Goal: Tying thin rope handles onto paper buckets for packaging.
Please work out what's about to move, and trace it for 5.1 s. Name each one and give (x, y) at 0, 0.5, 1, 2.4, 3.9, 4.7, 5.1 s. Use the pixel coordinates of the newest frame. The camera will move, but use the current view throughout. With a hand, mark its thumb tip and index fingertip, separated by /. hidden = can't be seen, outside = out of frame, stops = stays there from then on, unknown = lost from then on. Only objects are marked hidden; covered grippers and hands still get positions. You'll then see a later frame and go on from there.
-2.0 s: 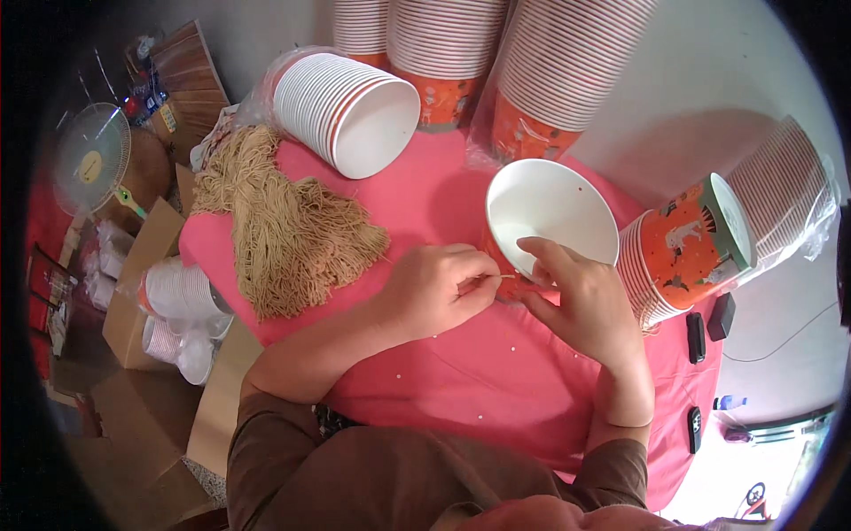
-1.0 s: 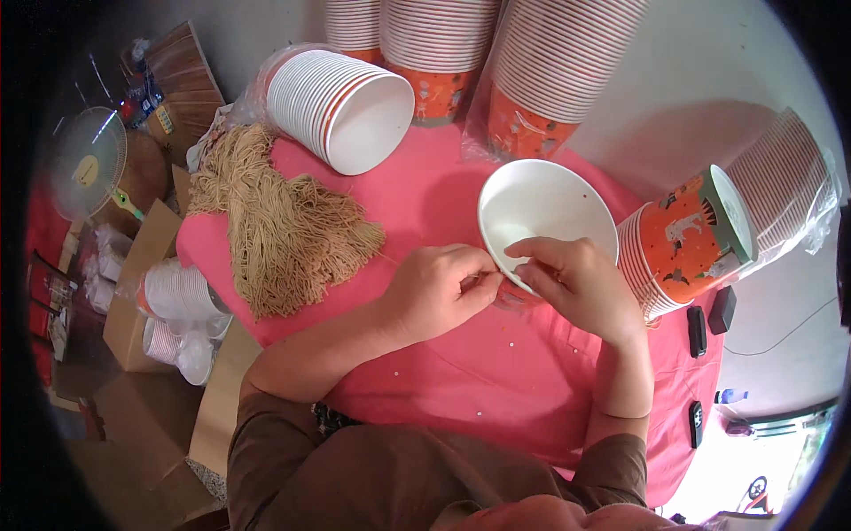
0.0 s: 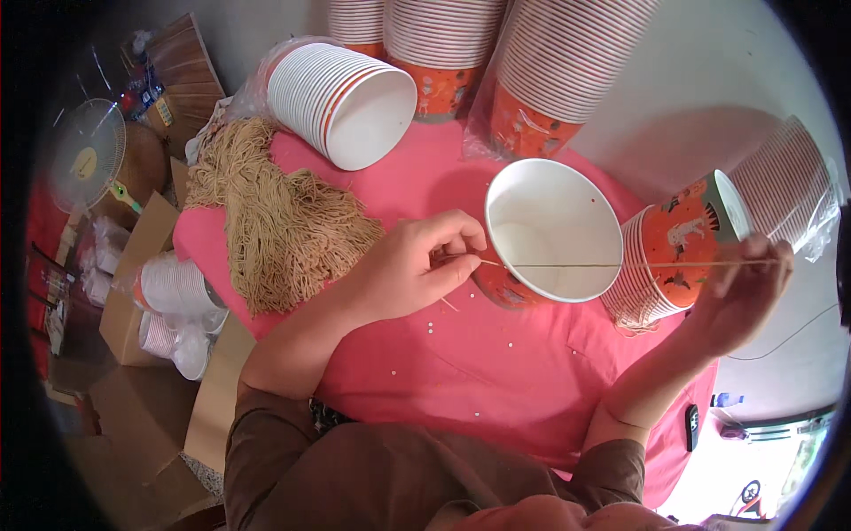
thin tan rope piece: (598, 265) (565, 287) (548, 294) (524, 274) (512, 280) (507, 292) (499, 287)
left hand: (471, 265)/(474, 252) (472, 253)/(496, 241) (453, 218)/(467, 219) (480, 241)/(494, 250) (489, 262)/(498, 264) (497, 275)/(501, 262) (490, 274)/(492, 267)
right hand: (781, 265)/(775, 248) (651, 339)/(651, 311) (564, 304)/(572, 300) (530, 256)/(535, 236) (511, 265)/(523, 256) (509, 271)/(520, 263) (508, 267)/(516, 264)

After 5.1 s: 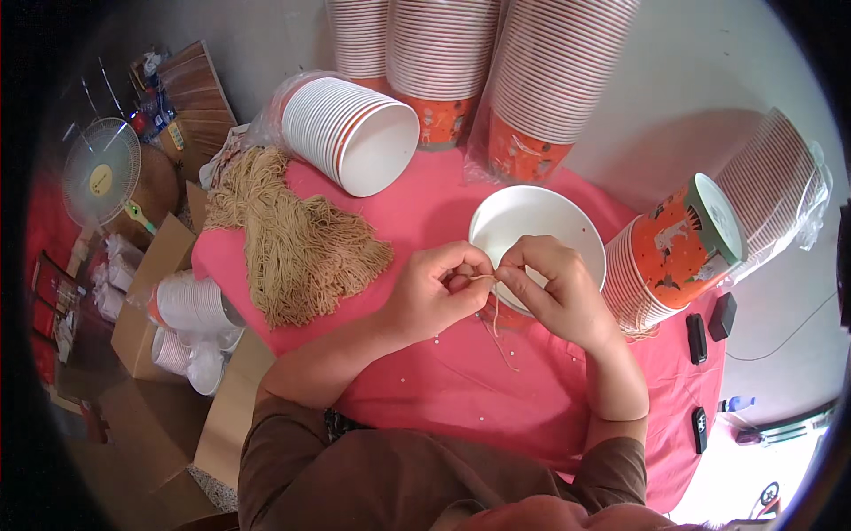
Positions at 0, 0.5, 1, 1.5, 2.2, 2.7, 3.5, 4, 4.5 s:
thin tan rope piece: (496, 295) (502, 296) (492, 297) (497, 284) (499, 278) (503, 268) (505, 279) (506, 267) (572, 245)
left hand: (488, 285)/(490, 278) (492, 285)/(492, 276) (483, 269)/(486, 266) (479, 261)/(488, 266) (487, 276)/(493, 268) (484, 262)/(485, 259) (484, 267)/(485, 253) (484, 269)/(483, 262) (475, 265)/(479, 259)
right hand: (503, 276)/(511, 274) (505, 273)/(515, 284) (498, 282)/(507, 267) (504, 277)/(510, 264) (506, 278)/(512, 267) (507, 282)/(519, 266) (517, 287)/(517, 269) (518, 278)/(519, 265) (600, 242)/(610, 235)

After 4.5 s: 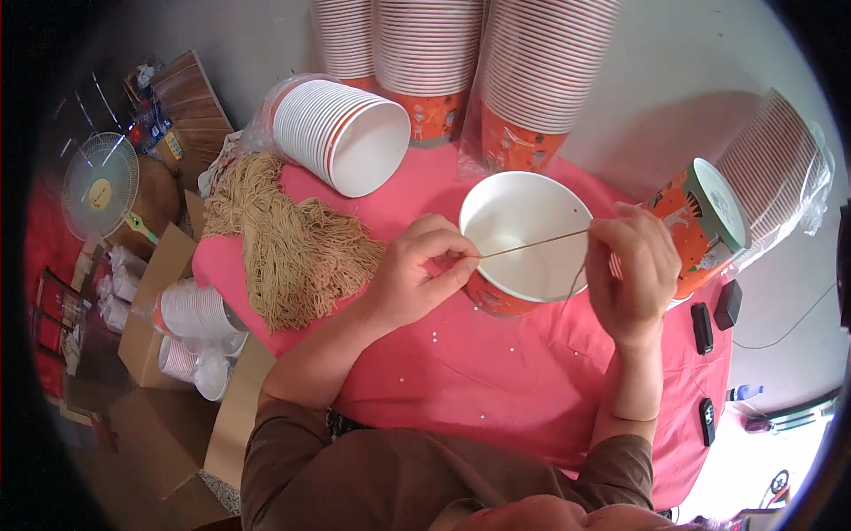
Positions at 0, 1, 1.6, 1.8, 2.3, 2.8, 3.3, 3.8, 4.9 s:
orange printed paper bucket: (523, 243) (508, 228) (507, 225) (498, 226) (494, 223) (494, 223) (494, 223) (494, 223) (541, 214)
thin tan rope piece: (565, 236) (531, 239) (525, 248) (516, 257) (548, 209) (488, 220) (486, 225) (491, 231) (537, 200)
left hand: (468, 261)/(471, 255) (433, 206)/(432, 183) (461, 247)/(460, 233) (434, 219)/(434, 215) (474, 280)/(483, 289) (449, 248)/(451, 250) (489, 297)/(489, 291) (481, 289)/(478, 282) (469, 290)/(486, 275)
right hand: (593, 232)/(602, 225) (557, 263)/(555, 250) (537, 279)/(528, 268) (527, 290)/(515, 280) (567, 237)/(561, 230) (577, 214)/(582, 188) (500, 306)/(491, 274) (534, 267)/(535, 257) (526, 292)/(527, 281)

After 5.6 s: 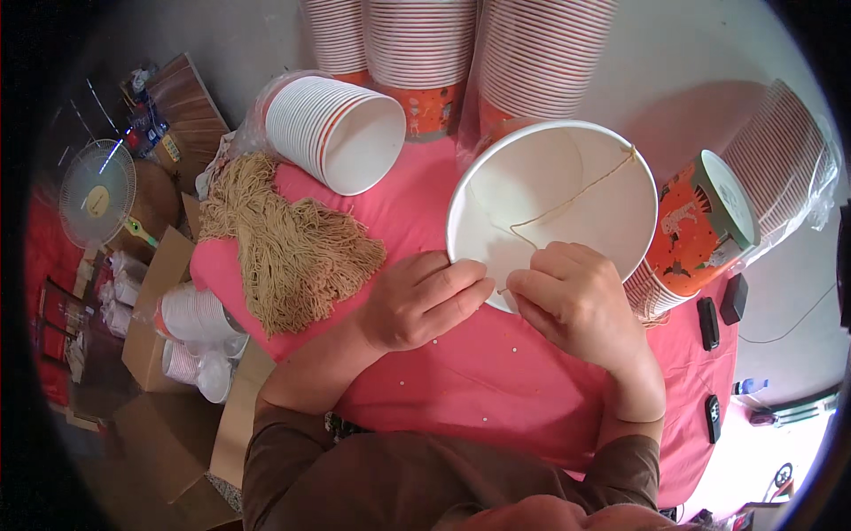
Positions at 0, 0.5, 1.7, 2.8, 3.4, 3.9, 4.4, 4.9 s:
orange printed paper bucket: (548, 218) (528, 218) (511, 232) stops
thin tan rope piece: (539, 216) (535, 214) (512, 232) (531, 229) (526, 241) (522, 225) (521, 220) (521, 227)
left hand: (471, 296)/(488, 282) (468, 280)/(485, 263) (417, 209)/(429, 219) (468, 243)/(472, 239) (502, 233)/(499, 233) (500, 271)/(502, 271) (488, 250)/(494, 253) (491, 254)/(495, 257)
right hand: (520, 300)/(526, 288) (509, 307)/(509, 288) (513, 289)/(506, 267) (528, 259)/(523, 247) (540, 255)/(541, 246) (518, 260)/(518, 246) (512, 266)/(515, 247) (537, 250)/(541, 242)

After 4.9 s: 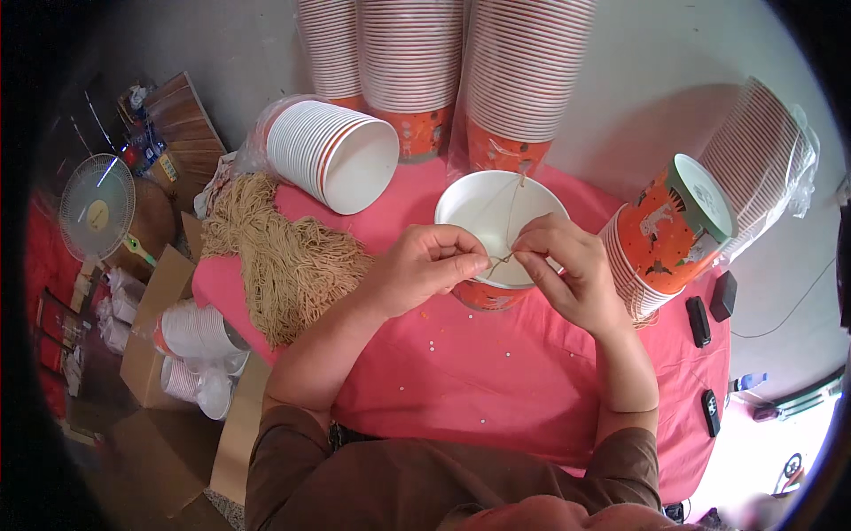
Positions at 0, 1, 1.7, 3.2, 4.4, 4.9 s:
thin tan rope piece: (507, 236) (517, 223) (517, 229) (520, 226) (523, 227) (507, 266)
left hand: (480, 262)/(485, 265) (488, 276)/(489, 271) (492, 275)/(496, 270) (478, 249)/(481, 265) (487, 262)/(494, 268) (476, 259)/(480, 254)
right hand: (522, 256)/(525, 248) (505, 267)/(505, 266) (508, 269)/(508, 279) (505, 277)/(503, 261) (510, 271)/(513, 261) (518, 277)/(516, 267)

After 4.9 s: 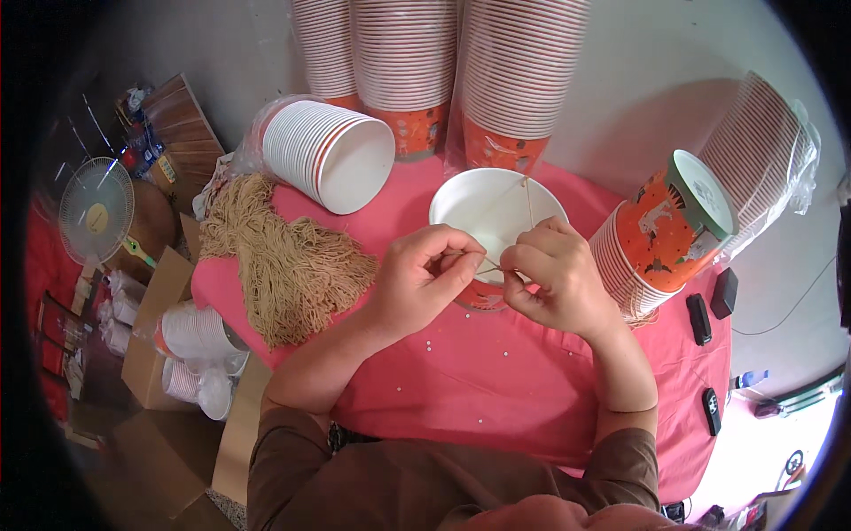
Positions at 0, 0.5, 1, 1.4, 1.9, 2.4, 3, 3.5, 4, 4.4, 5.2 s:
orange printed paper bucket: (497, 238) (495, 236) (493, 237) (492, 238) (495, 238) (493, 238) (494, 242) (497, 246) (498, 243) (485, 218) (739, 167)
thin tan rope piece: (503, 265) (506, 263) (491, 259) (516, 247) (556, 219) (551, 233) (553, 238) (564, 212) (567, 215) (544, 197) hidden
left hand: (471, 258)/(475, 254) (475, 253)/(474, 244) (476, 264)/(471, 257) (468, 266)/(466, 257) (463, 269)/(459, 261) (462, 273)/(456, 267) (450, 269)/(450, 257) (451, 277)/(451, 268) (454, 281)/(454, 263) (423, 203)/(428, 195) (423, 211)/(418, 204)
right hand: (513, 277)/(512, 267) (519, 272)/(520, 263) (507, 275)/(509, 262) (535, 254)/(533, 244) (575, 221)/(577, 214) (565, 234)/(562, 223) (567, 238)/(566, 231) (584, 207)/(586, 203) (593, 207)/(592, 204) (560, 212)/(566, 196) (819, 159)/(808, 150)

